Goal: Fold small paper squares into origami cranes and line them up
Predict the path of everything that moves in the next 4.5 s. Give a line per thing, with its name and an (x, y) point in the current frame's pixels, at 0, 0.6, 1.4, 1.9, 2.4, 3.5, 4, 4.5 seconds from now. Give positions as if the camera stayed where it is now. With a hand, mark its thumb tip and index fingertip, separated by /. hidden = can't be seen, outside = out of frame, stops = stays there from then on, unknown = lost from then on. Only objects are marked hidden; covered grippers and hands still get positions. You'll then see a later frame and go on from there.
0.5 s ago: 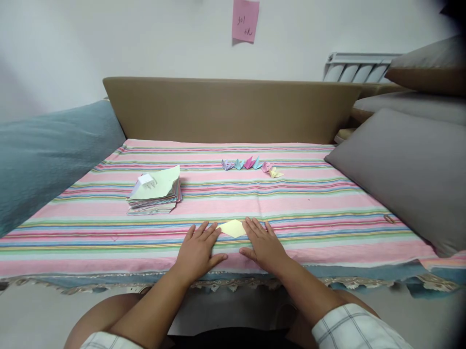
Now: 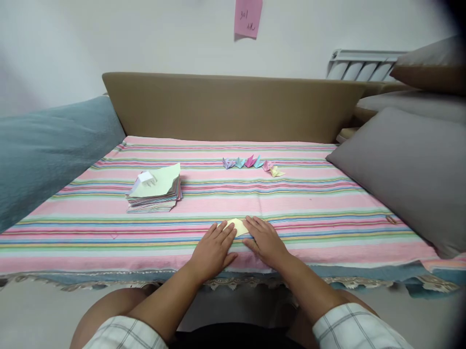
left hand: (238, 255)/(239, 233) (236, 254)/(238, 232) (226, 254)/(222, 227) (236, 248)/(242, 232) (230, 249)/(231, 228) stops
right hand: (242, 240)/(242, 221) (257, 226)/(251, 216) (237, 248)/(237, 222) (237, 245)/(237, 222) (239, 248)/(242, 221) (228, 241)/(231, 219) (232, 236)/(232, 223) (235, 241)/(244, 218)

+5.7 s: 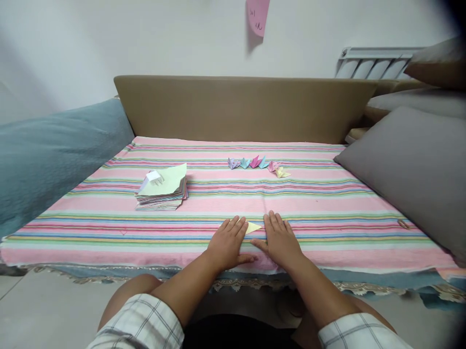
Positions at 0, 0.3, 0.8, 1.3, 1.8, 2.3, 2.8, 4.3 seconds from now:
left hand: (256, 262)/(250, 225) (247, 255)/(248, 225) (255, 259)/(249, 224) (249, 257)/(245, 223) (237, 236)/(239, 229) (238, 235)/(238, 233) (238, 230)/(236, 231) (233, 230)/(234, 227)
right hand: (251, 237)/(264, 214) (238, 258)/(239, 226) (257, 239)/(270, 217) (245, 257)/(246, 229) (249, 234)/(245, 230) (245, 233)/(244, 233) (244, 231)/(245, 233) (248, 228)/(247, 225)

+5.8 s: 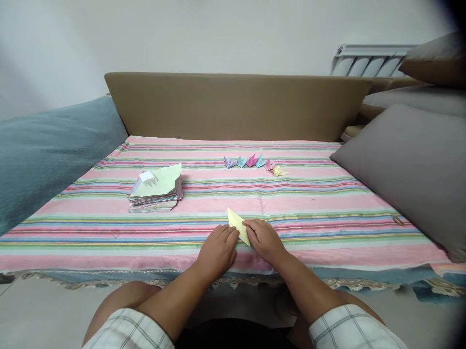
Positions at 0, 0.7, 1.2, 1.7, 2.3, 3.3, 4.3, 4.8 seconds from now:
left hand: (231, 245)/(241, 233) (244, 249)/(239, 235) (228, 237)/(236, 237) (236, 240)/(235, 240) (233, 236)/(232, 240) (232, 234)/(231, 239) (228, 236)/(240, 237) (230, 237)/(242, 238)
right hand: (248, 229)/(241, 225) (249, 235)/(241, 229) (245, 242)/(241, 238) (241, 241)/(241, 237) (242, 234)/(242, 238) (243, 234)/(242, 234) (250, 244)/(239, 237) (241, 246)/(232, 232)

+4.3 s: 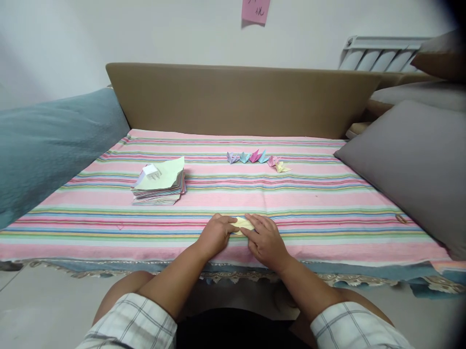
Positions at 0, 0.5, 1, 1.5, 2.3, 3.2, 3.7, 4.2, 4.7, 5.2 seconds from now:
partly folded yellow origami paper: (240, 225) (236, 225) (234, 226) (240, 226) (244, 225) (236, 227) (232, 226) (239, 231) (238, 235) (239, 231)
left hand: (230, 230)/(242, 231) (232, 231)/(244, 232) (220, 231)/(228, 233) (242, 254)/(244, 226) (242, 254)/(243, 226) (236, 254)/(237, 226) (227, 239)/(223, 217) (239, 248)/(239, 231) (231, 239)/(238, 235) (234, 233)/(238, 229)
right hand: (252, 238)/(241, 231) (243, 240)/(234, 226) (243, 240)/(236, 231) (242, 239)/(235, 229) (254, 255)/(247, 229) (233, 258)/(235, 224) (232, 255)/(234, 225) (242, 247)/(238, 229) (244, 239)/(237, 234) (242, 238)/(238, 230)

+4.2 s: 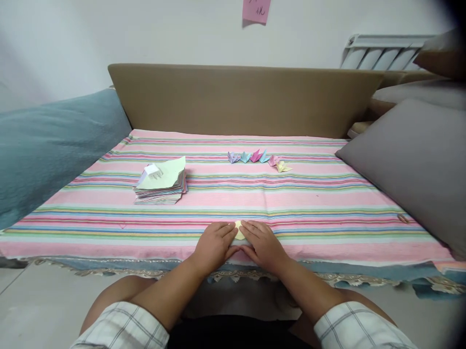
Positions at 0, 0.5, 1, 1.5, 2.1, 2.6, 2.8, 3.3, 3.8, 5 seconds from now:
partly folded yellow origami paper: (239, 230) (238, 234) (239, 230) (242, 221) (242, 221) (243, 221) (240, 221) (245, 221) (243, 223) (239, 221)
left hand: (240, 247)/(239, 230) (232, 238)/(238, 234) (234, 232)/(238, 228) (230, 219)/(232, 205) (245, 251)/(246, 229) (246, 250)/(246, 226) (244, 250)/(247, 226) (247, 249)/(246, 227) (245, 250)/(246, 227) (225, 247)/(230, 225)
right hand: (242, 245)/(238, 228) (245, 238)/(238, 233) (242, 237)/(238, 229) (248, 221)/(245, 219) (245, 221)/(246, 220) (248, 217)/(242, 210) (233, 252)/(235, 219) (245, 244)/(248, 221) (239, 231)/(240, 209) (251, 229)/(245, 228)

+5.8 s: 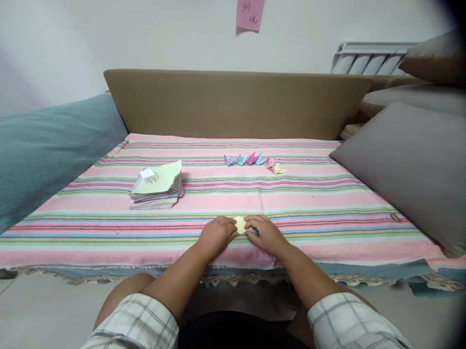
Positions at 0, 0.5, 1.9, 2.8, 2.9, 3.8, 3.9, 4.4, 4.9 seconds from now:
left hand: (238, 233)/(237, 233) (238, 229)/(236, 232) (233, 227)/(239, 227) (234, 227)/(240, 226) (234, 227)/(240, 226) (217, 231)/(225, 233) (222, 234)/(232, 232) (237, 249)/(238, 229) (238, 245)/(238, 229)
right hand: (248, 233)/(245, 230) (245, 229)/(245, 231) (246, 225)/(244, 224) (258, 235)/(245, 231) (259, 233)/(249, 231) (245, 241)/(235, 224) (245, 240)/(235, 224) (245, 240)/(241, 220) (247, 229)/(243, 227)

